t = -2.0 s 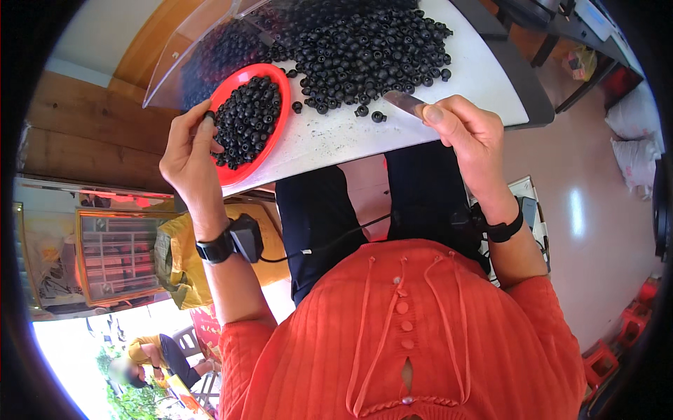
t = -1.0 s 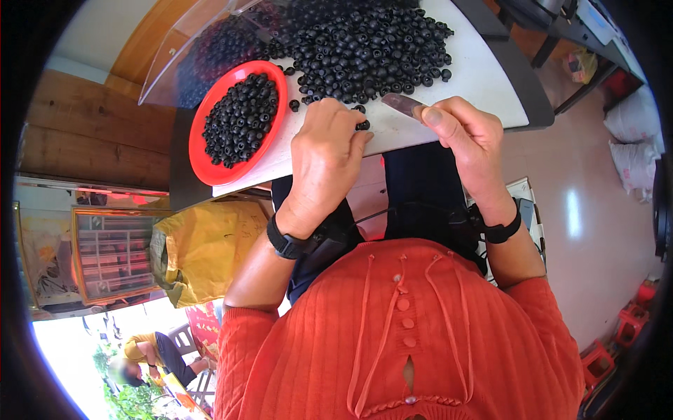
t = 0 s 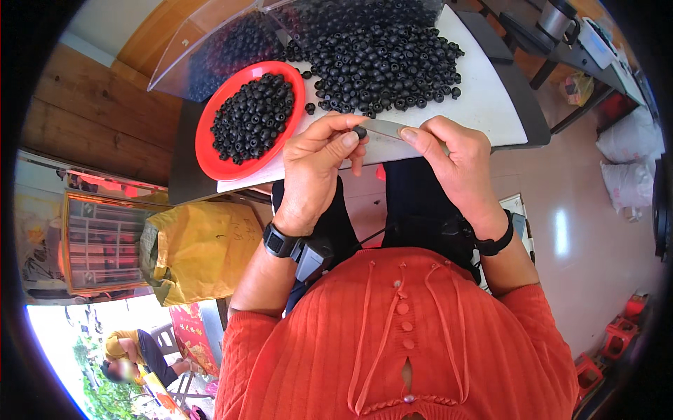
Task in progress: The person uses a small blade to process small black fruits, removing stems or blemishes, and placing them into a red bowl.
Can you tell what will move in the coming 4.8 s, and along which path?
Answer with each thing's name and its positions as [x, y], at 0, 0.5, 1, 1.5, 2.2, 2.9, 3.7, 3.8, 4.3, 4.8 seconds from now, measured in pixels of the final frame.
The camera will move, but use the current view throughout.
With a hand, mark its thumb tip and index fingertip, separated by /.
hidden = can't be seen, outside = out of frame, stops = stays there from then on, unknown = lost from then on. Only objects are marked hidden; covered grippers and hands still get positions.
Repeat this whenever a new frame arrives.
small metal blade: [391, 129] [390, 129] [386, 135] [419, 113] [419, 120] [398, 122] [395, 124] [395, 124] [394, 127] [394, 131]
left hand: [354, 135]/[363, 120] [355, 137]/[366, 115] [352, 136]/[367, 122] [259, 110]/[258, 94] [364, 128]/[365, 119] [354, 124]/[364, 108] [363, 130]/[374, 107] [363, 131]/[374, 107] [361, 130]/[374, 109] [361, 133]/[373, 118]
right hand: [407, 132]/[428, 147] [405, 131]/[428, 147] [403, 135]/[426, 148] [435, 123]/[433, 134] [436, 126]/[431, 134] [414, 124]/[433, 143] [411, 126]/[434, 145] [411, 126]/[434, 145] [410, 129]/[435, 146] [408, 134]/[435, 148]

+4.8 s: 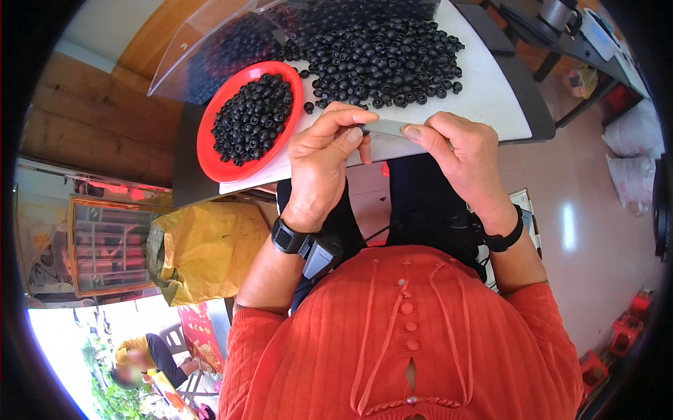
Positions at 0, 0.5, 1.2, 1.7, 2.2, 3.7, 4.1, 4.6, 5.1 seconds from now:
small metal blade: [393, 128] [418, 122] [421, 131] [415, 127] [417, 128] [413, 125] [402, 122] stops
left hand: [360, 131]/[372, 116] [250, 116]/[253, 98] [312, 116]/[314, 103] [360, 143]/[357, 127] [361, 131]/[364, 121] [354, 130]/[353, 124] [350, 138]/[349, 134] [363, 129]/[371, 118] [357, 131]/[368, 112]
right hand: [408, 131]/[437, 145] [436, 126]/[438, 137] [440, 133]/[437, 138] [435, 132]/[433, 139] [437, 131]/[434, 136] [432, 129]/[432, 138] [422, 127]/[433, 139] [414, 126]/[437, 142] [415, 127]/[439, 145]

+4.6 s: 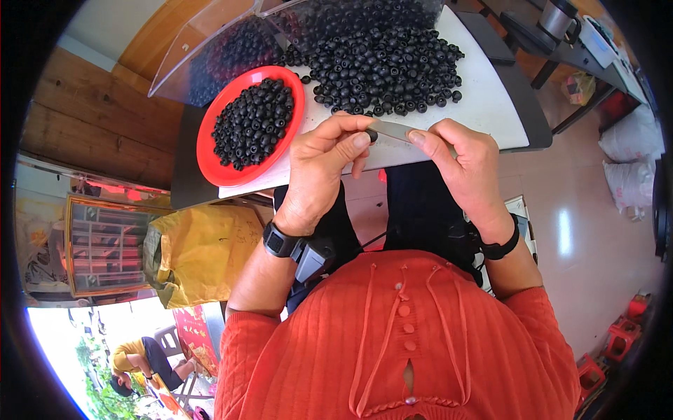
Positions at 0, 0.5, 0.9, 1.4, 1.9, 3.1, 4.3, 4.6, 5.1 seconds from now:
small metal blade: [397, 131] [398, 131] [396, 133] [391, 141] [421, 130] [397, 128] [397, 132] [416, 129] [447, 111]
small black fruit: hidden hidden hidden hidden hidden [362, 129] [365, 130] [336, 123] hidden
left hand: [364, 137]/[373, 125] [358, 138]/[369, 120] [363, 136]/[376, 115] [363, 143]/[377, 127] [311, 130]/[311, 119] [353, 129]/[368, 118] [361, 131]/[377, 115] [324, 125]/[336, 108] [312, 137]/[315, 127]
right hand: [415, 134]/[436, 150] [415, 135]/[438, 152] [416, 135]/[432, 145] [408, 141]/[432, 154] [437, 133]/[436, 142] [414, 131]/[432, 148] [410, 134]/[437, 152] [429, 133]/[436, 145] [454, 117]/[445, 134]

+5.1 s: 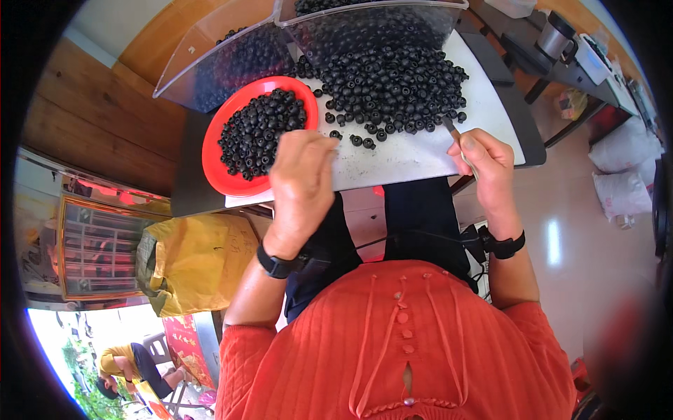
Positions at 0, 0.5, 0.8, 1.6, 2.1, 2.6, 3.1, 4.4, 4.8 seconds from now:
small metal blade: [453, 132] [468, 141] [469, 144] [422, 141] [416, 140] [410, 139] [403, 139] [445, 148] [441, 136]
left hand: [325, 152]/[330, 142] [340, 154]/[354, 128] [347, 158]/[364, 137] [350, 162]/[359, 152] [343, 170]/[364, 150] [342, 165]/[348, 153] [335, 160]/[337, 150] [345, 156]/[348, 148] [341, 159]/[344, 155]
right hand: [460, 139]/[450, 153] [474, 141]/[459, 155] [471, 148]/[459, 155] [442, 150]/[435, 159] [453, 150]/[442, 153] [442, 149]/[435, 158] [423, 156]/[427, 160] [455, 153]/[446, 158] [454, 144]/[445, 154]

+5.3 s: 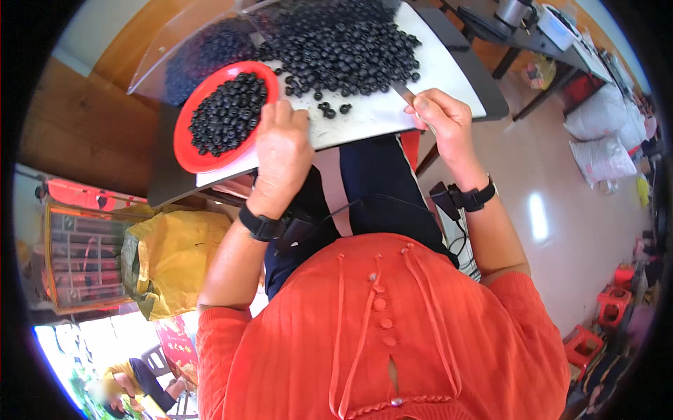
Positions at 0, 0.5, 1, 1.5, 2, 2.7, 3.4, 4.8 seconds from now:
small metal blade: [408, 97] [411, 104] [403, 106] [367, 106] [360, 109] [358, 113] [395, 86] [394, 95]
left hand: [299, 128]/[304, 120] [300, 127]/[305, 119] [328, 117]/[331, 106] [329, 111]/[339, 96] [331, 115]/[340, 94] [329, 116]/[341, 102] [276, 107]/[277, 97] [339, 114]/[344, 106]
right hand: [417, 99]/[407, 113] [417, 106]/[410, 117] [411, 107]/[407, 115] [382, 109]/[397, 122] [376, 111]/[400, 126] [371, 115]/[398, 126] [410, 98]/[405, 106] [411, 104]/[405, 105]

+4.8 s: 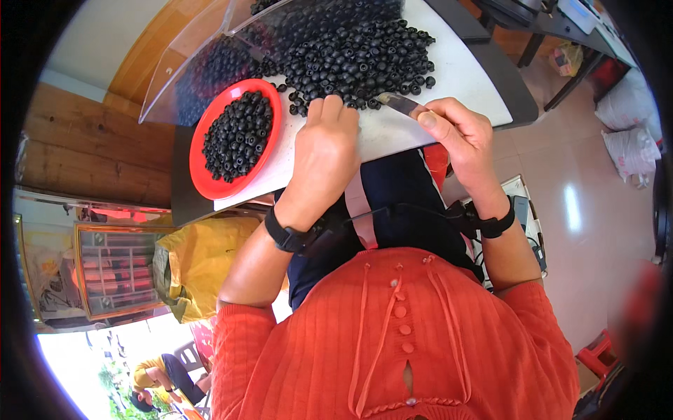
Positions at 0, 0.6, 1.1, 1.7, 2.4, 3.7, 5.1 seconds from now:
small metal blade: [404, 106] [376, 125] [370, 125] [370, 127] [373, 131] [405, 118] [368, 121]
left hand: [349, 129]/[353, 120] [329, 133]/[340, 118] [333, 134]/[345, 112] [333, 134]/[348, 115] [335, 138]/[349, 122] [318, 139]/[315, 129] [322, 129]/[336, 111]
right hand: [423, 116]/[418, 115] [394, 125]/[412, 140] [386, 126]/[415, 142] [387, 128]/[415, 144] [387, 135]/[415, 143] [420, 121]/[416, 129] [383, 123]/[409, 138]

